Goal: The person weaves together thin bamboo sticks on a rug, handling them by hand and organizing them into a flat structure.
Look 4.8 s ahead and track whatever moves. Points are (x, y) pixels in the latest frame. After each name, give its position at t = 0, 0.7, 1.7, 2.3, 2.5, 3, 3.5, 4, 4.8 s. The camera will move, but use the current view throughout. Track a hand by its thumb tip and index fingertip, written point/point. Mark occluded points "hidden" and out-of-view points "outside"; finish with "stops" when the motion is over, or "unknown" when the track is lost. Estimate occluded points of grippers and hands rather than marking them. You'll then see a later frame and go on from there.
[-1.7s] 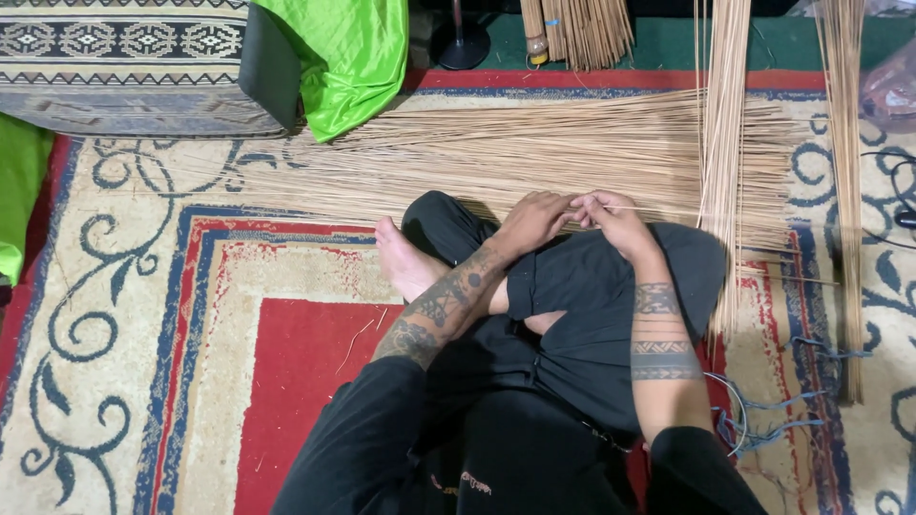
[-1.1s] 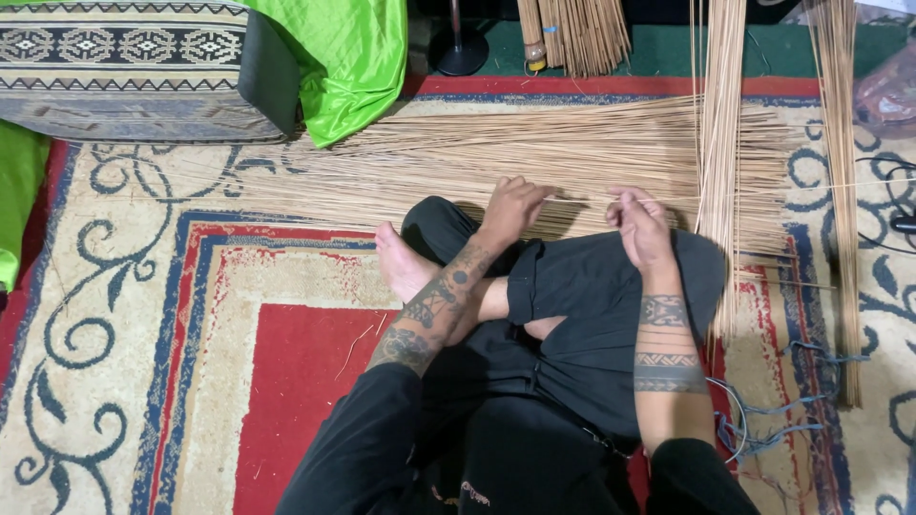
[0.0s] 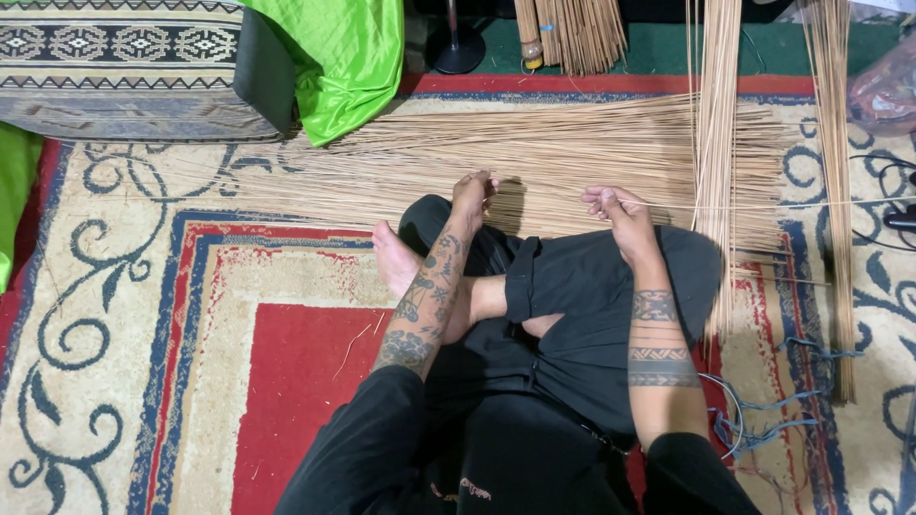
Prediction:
thin bamboo stick: (687, 207) (666, 196) (602, 179) (550, 170) (518, 164) (445, 139) (600, 181) (677, 246) (732, 221)
left hand: (487, 170)/(490, 175) (450, 159)/(457, 157) (434, 145)/(447, 151) (454, 147)/(463, 153) (496, 158)/(506, 156) (469, 146)/(480, 137) (526, 178)/(526, 168) (521, 179)/(525, 171) (445, 148)/(449, 151)
right hand: (604, 191)/(589, 187) (629, 182)/(621, 178) (670, 176)/(653, 174) (652, 175)/(637, 173) (622, 180)/(613, 175) (593, 202)/(598, 185) (613, 185)/(611, 173) (563, 205)/(559, 190) (613, 187)/(603, 185)

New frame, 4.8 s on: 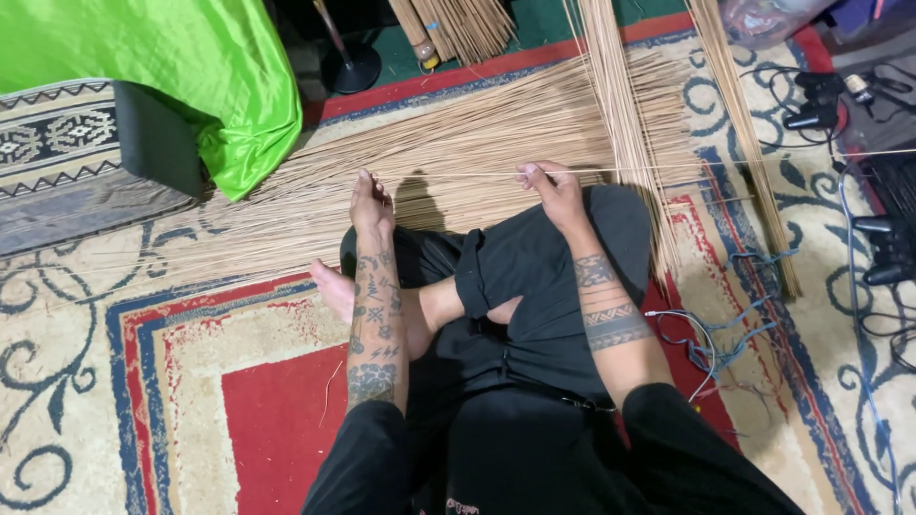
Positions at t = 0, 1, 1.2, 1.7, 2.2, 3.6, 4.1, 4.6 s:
thin bamboo stick: (644, 167) (618, 161) (619, 189) (621, 198) (582, 85) outside outside outside
left hand: (363, 171)/(368, 173) (325, 198)/(333, 193) (428, 209)/(432, 207) (411, 226)/(412, 226) (494, 199)/(500, 197) outside outside outside
right hand: (526, 167)/(518, 167) (608, 158)/(592, 156) (532, 197)/(518, 197) (508, 214)/(494, 212) (520, 155)/(509, 150) unknown

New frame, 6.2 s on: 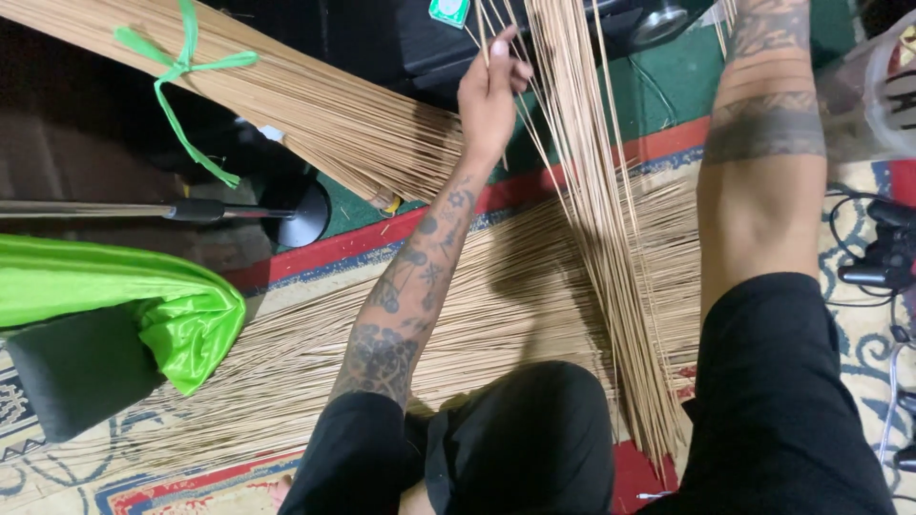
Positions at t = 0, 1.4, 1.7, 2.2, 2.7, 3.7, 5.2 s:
thin bamboo stick: (481, 29) (422, 182) (480, 316) (451, 384) (594, 349) (651, 405) (626, 506)
black plastic box: hidden (702, 249) (576, 378) (571, 402) outside outside outside
left hand: (500, 48)/(515, 30) (544, 272)/(562, 235) (485, 360)/(477, 311) (463, 429)/(448, 363) (587, 381)/(583, 385) (640, 418)/(654, 415) outside

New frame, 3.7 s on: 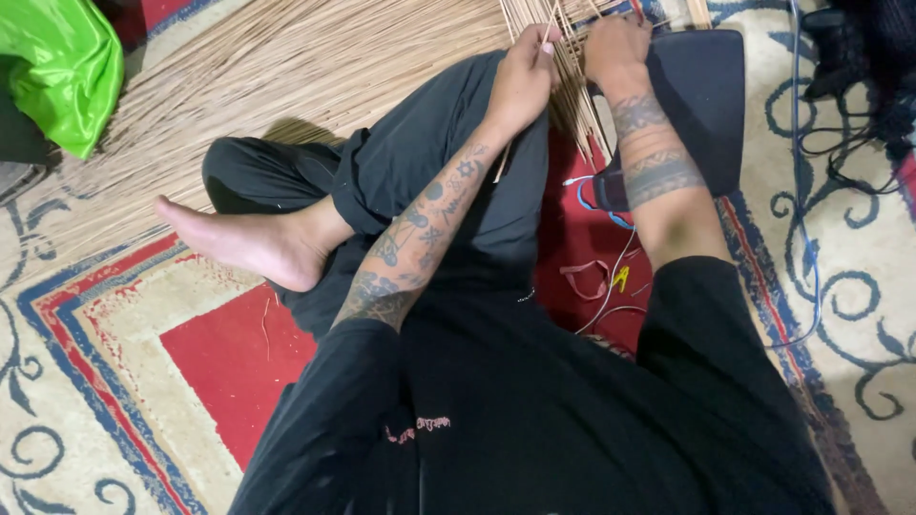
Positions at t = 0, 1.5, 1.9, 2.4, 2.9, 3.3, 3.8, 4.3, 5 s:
thin bamboo stick: (551, 21) (555, 161) (493, 105) outside outside outside outside hidden hidden
black plastic box: (684, 114) (635, 315) hidden hidden hidden hidden hidden hidden hidden
left hand: (545, 44)/(559, 39) (534, 213)/(543, 211) (480, 171)/(491, 163) (335, 96)/(328, 69) (348, 67)/(365, 76) (371, 82)/(375, 84) (349, 115)/(343, 96) (336, 101)/(341, 97) (365, 91)/(374, 70)
right hand: (593, 49)/(600, 35) (555, 257)/(583, 265) (508, 188)/(521, 192) (355, 96)/(342, 83) outside outside (569, 1)/outside (490, 1)/outside (418, 37)/(430, 11)

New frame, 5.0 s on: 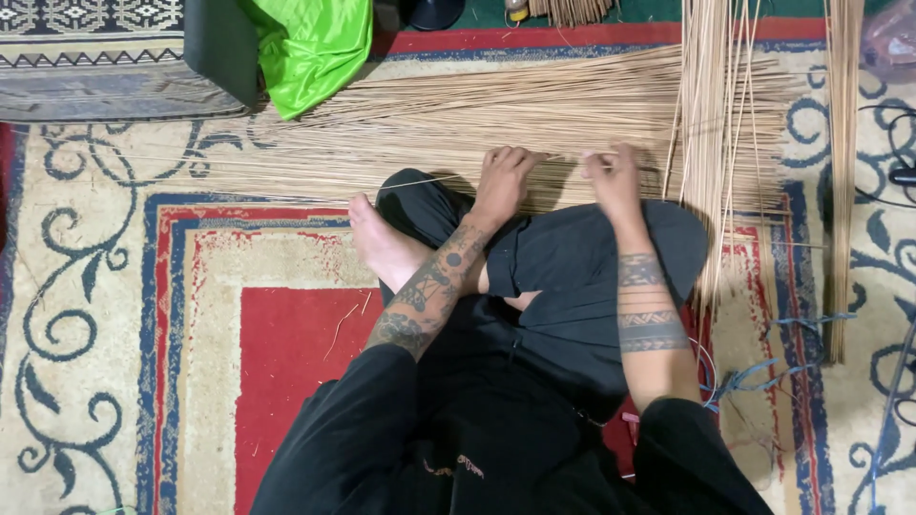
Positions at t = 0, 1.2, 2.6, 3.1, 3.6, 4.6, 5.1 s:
thin bamboo stick: (530, 157) (538, 51) hidden hidden hidden hidden (495, 114)
long patterned fabric case: (107, 50) hidden (126, 227) (38, 301) (70, 293) (135, 277) (158, 292)
left hand: (523, 174)/(541, 163) (222, 92)/(237, 98) (288, 174)/(265, 175) (172, 202)/(102, 185) unknown
right hand: (592, 157)/(609, 142) (698, 133)/(678, 129) (428, 139)/(424, 138) (429, 119)/(427, 119) (420, 128)/(415, 130) (481, 122)/(480, 123) (587, 130)/(577, 131)

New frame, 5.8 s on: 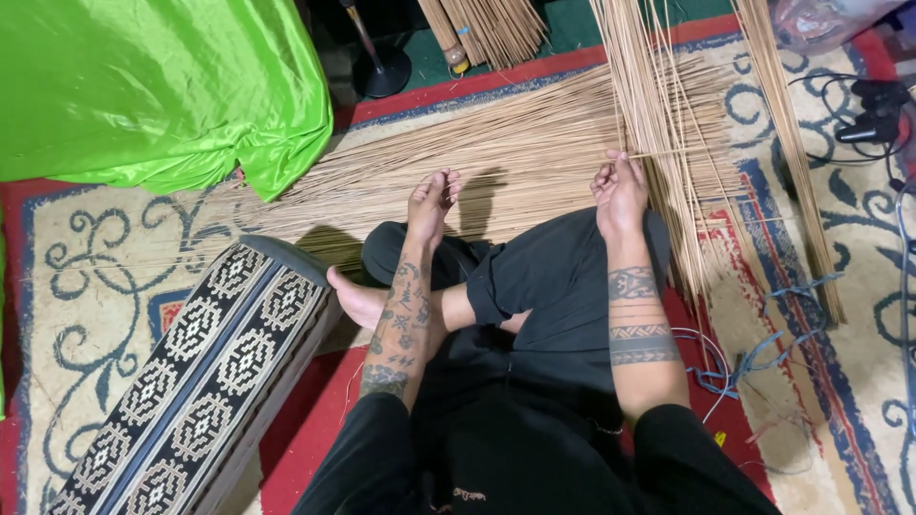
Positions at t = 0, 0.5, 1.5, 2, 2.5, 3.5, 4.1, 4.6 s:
thin bamboo stick: (472, 177) (473, 168) (415, 176) (412, 195) (463, 188) (490, 174) (484, 177) (509, 177)
right hand: (623, 152)/(609, 151) (610, 149)/(597, 148) (627, 151)/(619, 151) (556, 201)/(578, 154) (568, 195)/(567, 170) (572, 173)/(570, 166) (559, 185)/(550, 174) (561, 182)/(554, 171)

